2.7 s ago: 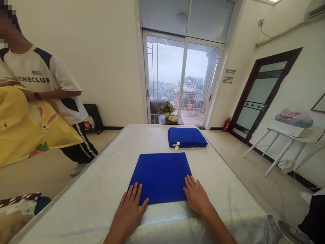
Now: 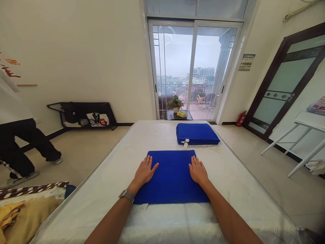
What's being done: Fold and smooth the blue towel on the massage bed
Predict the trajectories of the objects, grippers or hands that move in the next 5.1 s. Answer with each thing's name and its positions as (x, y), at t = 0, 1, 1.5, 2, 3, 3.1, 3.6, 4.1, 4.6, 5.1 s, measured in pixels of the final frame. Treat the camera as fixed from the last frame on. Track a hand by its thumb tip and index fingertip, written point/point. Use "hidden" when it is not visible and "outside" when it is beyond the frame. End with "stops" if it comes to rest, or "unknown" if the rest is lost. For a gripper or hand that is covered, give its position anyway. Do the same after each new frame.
left hand: (157, 164)/(151, 157) (165, 161)/(160, 155) (186, 157)/(186, 152) (157, 157)/(152, 151) unknown
right hand: (190, 165)/(192, 158) (188, 155)/(190, 150) (189, 157)/(189, 151) (188, 156)/(191, 151) (189, 156)/(192, 151) (189, 156)/(192, 150) (190, 156)/(192, 150) (193, 151)/(194, 150) (194, 150)/(193, 149) (195, 148)/(192, 148)

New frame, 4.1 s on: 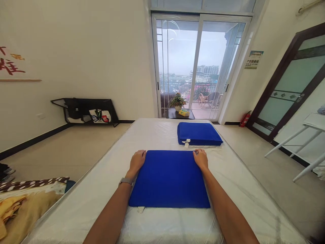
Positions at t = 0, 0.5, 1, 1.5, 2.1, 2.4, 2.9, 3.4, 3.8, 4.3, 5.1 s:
blue towel: (170, 176) (170, 178) (169, 177) (164, 167) (163, 200) (170, 178) stops
left hand: (146, 152)/(146, 151) (148, 151)/(148, 152) (148, 148)/(148, 147) (135, 137)/(134, 135) (128, 133)/(128, 129) (147, 148)/(148, 147) (148, 150)/(149, 149) (192, 158)/(190, 153) (169, 158)/(167, 151) (161, 156)/(156, 150) (158, 156)/(152, 150)
right hand: (195, 152)/(196, 150) (196, 151)/(194, 149) (197, 149)/(193, 148) (208, 138)/(206, 138) (227, 140)/(222, 138) (198, 149)/(195, 149) (197, 152)/(193, 150) (189, 158)/(190, 151) (188, 156)/(191, 150) (188, 156)/(191, 150) (189, 161)/(192, 155)

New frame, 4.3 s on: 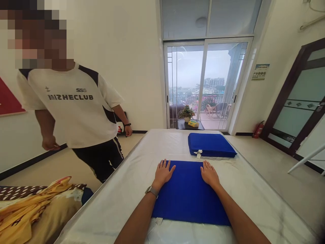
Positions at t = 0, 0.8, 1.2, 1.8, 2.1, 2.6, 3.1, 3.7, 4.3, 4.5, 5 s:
left hand: (175, 167)/(169, 160) (172, 166)/(165, 160) (207, 174)/(203, 166) (169, 174)/(161, 166) (168, 174)/(160, 167) (187, 181)/(182, 170) (185, 196)/(181, 181) (173, 199)/(169, 183) (227, 223)/(219, 192) (227, 221)/(220, 194) (228, 215)/(228, 201)
right hand: (202, 167)/(204, 162) (202, 173)/(205, 166) (203, 176)/(204, 167) (203, 173)/(205, 166) (204, 175)/(204, 166) (206, 192)/(208, 181) (206, 192)/(207, 181) (208, 208)/(209, 192) (214, 212)/(208, 195) stops

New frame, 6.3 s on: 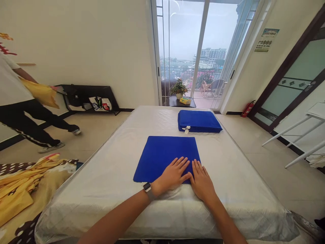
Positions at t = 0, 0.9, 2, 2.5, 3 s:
left hand: (190, 175)/(191, 161) (149, 171)/(149, 160) (154, 152)/(150, 144) (154, 152)/(150, 144) (172, 149)/(167, 142)
right hand: (190, 173)/(192, 162) (186, 156)/(190, 149) (188, 154)/(191, 148) (187, 143)/(190, 137) (187, 143)/(191, 138)

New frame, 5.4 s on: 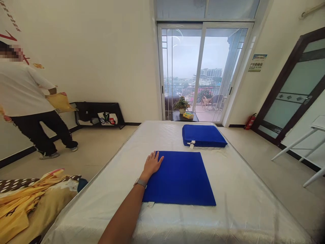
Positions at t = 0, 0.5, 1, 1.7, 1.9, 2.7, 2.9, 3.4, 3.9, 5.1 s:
left hand: (163, 157)/(158, 152) (163, 157)/(158, 152) (163, 157)/(158, 152) (163, 158)/(158, 152) (163, 158)/(158, 152) (163, 158)/(158, 152) (182, 159)/(177, 153) (192, 160)/(191, 154) (166, 158)/(161, 152) (174, 156)/(167, 151)

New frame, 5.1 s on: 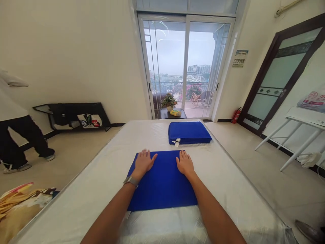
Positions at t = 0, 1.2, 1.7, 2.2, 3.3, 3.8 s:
left hand: (158, 157)/(151, 151) (144, 160)/(139, 154) stops
right hand: (177, 157)/(181, 151) (187, 150)/(186, 139) unknown

